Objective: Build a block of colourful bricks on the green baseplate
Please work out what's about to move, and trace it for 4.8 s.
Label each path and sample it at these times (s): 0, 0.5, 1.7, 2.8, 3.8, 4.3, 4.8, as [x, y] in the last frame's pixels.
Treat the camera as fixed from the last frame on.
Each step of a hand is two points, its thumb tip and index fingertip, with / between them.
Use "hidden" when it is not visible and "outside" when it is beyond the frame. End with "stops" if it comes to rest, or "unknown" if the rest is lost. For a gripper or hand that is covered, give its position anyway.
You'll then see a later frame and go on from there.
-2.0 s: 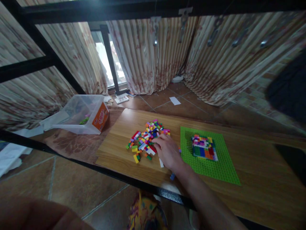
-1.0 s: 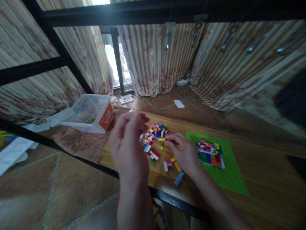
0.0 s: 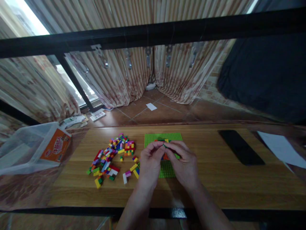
small green brick: [165, 144] [174, 143] [171, 148] [168, 149] [180, 144] [171, 146] [167, 147]
left hand: [166, 146]/[164, 144] [172, 148]/[171, 146] [168, 149]/[172, 148] [168, 152]/[165, 148] [160, 145]/[158, 144] [157, 145]/[155, 144] [155, 147]/[154, 145]
right hand: [167, 149]/[162, 145] [176, 143]/[175, 141] [174, 148]/[168, 143] [171, 149]/[173, 138] [181, 146]/[179, 144] [173, 148]/[170, 147] [169, 148]/[167, 146]

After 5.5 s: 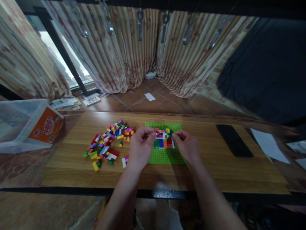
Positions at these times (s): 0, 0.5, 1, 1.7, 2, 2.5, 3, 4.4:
left hand: [156, 133]/[156, 132] [157, 135]/[156, 133] [157, 135]/[157, 134] [101, 135]/[105, 132] [108, 133]/[111, 129] [124, 124]/[127, 125] [123, 126]/[125, 128] [101, 145]/[104, 140]
right hand: [173, 134]/[172, 137] [171, 135]/[170, 137] [170, 135]/[169, 137] [174, 132]/[175, 134] [171, 133]/[171, 134] [168, 134]/[168, 136] [169, 133]/[168, 136] [163, 137]/[162, 139]

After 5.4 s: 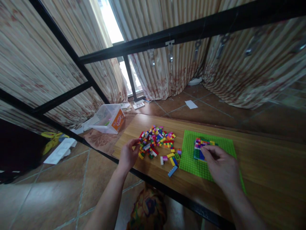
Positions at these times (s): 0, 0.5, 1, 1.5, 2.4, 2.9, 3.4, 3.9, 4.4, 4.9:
long yellow brick: [141, 156] [141, 156] [141, 156] [141, 156] [141, 156] [141, 156] [141, 156] [141, 156] [163, 155] [199, 154]
left hand: [140, 145]/[142, 141] [135, 146]/[135, 141] [141, 145]/[147, 139] [134, 144]/[136, 137] [137, 149]/[138, 144] [137, 152]/[140, 148] [157, 161]/[160, 157] [142, 160]/[140, 152] [149, 161]/[145, 149] [200, 155]/[198, 144]
right hand: [203, 148]/[201, 150] [201, 148]/[201, 150] [201, 149]/[200, 150] [201, 149]/[201, 150] [200, 150]/[200, 150] [201, 149]/[200, 151] [200, 150]/[199, 151] [200, 151]/[199, 151] [199, 150]/[198, 152] [213, 152]/[207, 149]

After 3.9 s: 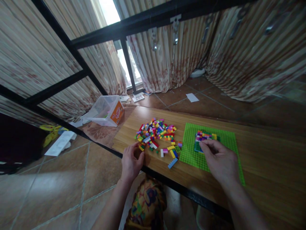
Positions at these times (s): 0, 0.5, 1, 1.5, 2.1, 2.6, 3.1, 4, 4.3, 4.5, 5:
long yellow brick: [141, 148] [164, 148] [201, 147] [216, 148] [212, 147] [212, 145] [210, 147] [194, 137] [193, 136] [191, 136] [190, 136]
dark green brick: hidden hidden [205, 145] [218, 145] [215, 146] [216, 145] [219, 145] [222, 144] [222, 144] [222, 143] [212, 141]
tiny orange brick: hidden hidden hidden hidden hidden hidden [214, 150] [199, 139] [198, 139] [196, 139] [194, 138]
left hand: [142, 152]/[139, 144] [149, 153]/[144, 141] [202, 147]/[201, 137] [218, 145]/[218, 142] [215, 148]/[217, 146] [216, 152]/[217, 146] [214, 153]/[218, 147] [198, 141]/[197, 138] [196, 140]/[195, 137] [195, 139]/[194, 137] [192, 139]/[192, 136]
right hand: [201, 143]/[200, 144] [201, 142]/[199, 144] [216, 144]/[210, 141] [222, 147]/[216, 145] [219, 146]/[213, 146] [216, 145]/[213, 148] [222, 142]/[216, 146] [224, 146]/[219, 143] [225, 146]/[220, 144] [223, 145]/[219, 143] [213, 143]/[208, 142]

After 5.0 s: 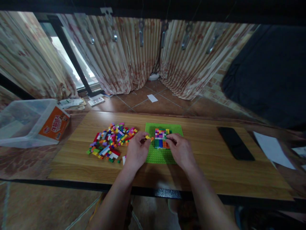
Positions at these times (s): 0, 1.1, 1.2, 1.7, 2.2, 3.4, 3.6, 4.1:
long yellow brick: [148, 137] [148, 138] [148, 138] [150, 139] [154, 140] [158, 137] stops
left hand: [150, 140]/[150, 137] [149, 141]/[150, 138] [149, 141]/[150, 138] [151, 143]/[152, 139] [156, 141]/[157, 140] [153, 138]/[156, 137] stops
right hand: [167, 139]/[164, 139] [165, 136]/[169, 136] [165, 135]/[169, 136] [164, 135]/[168, 138] [158, 139]/[156, 141] [180, 131]/[179, 137] [178, 131]/[177, 137] [174, 136]/[172, 138]

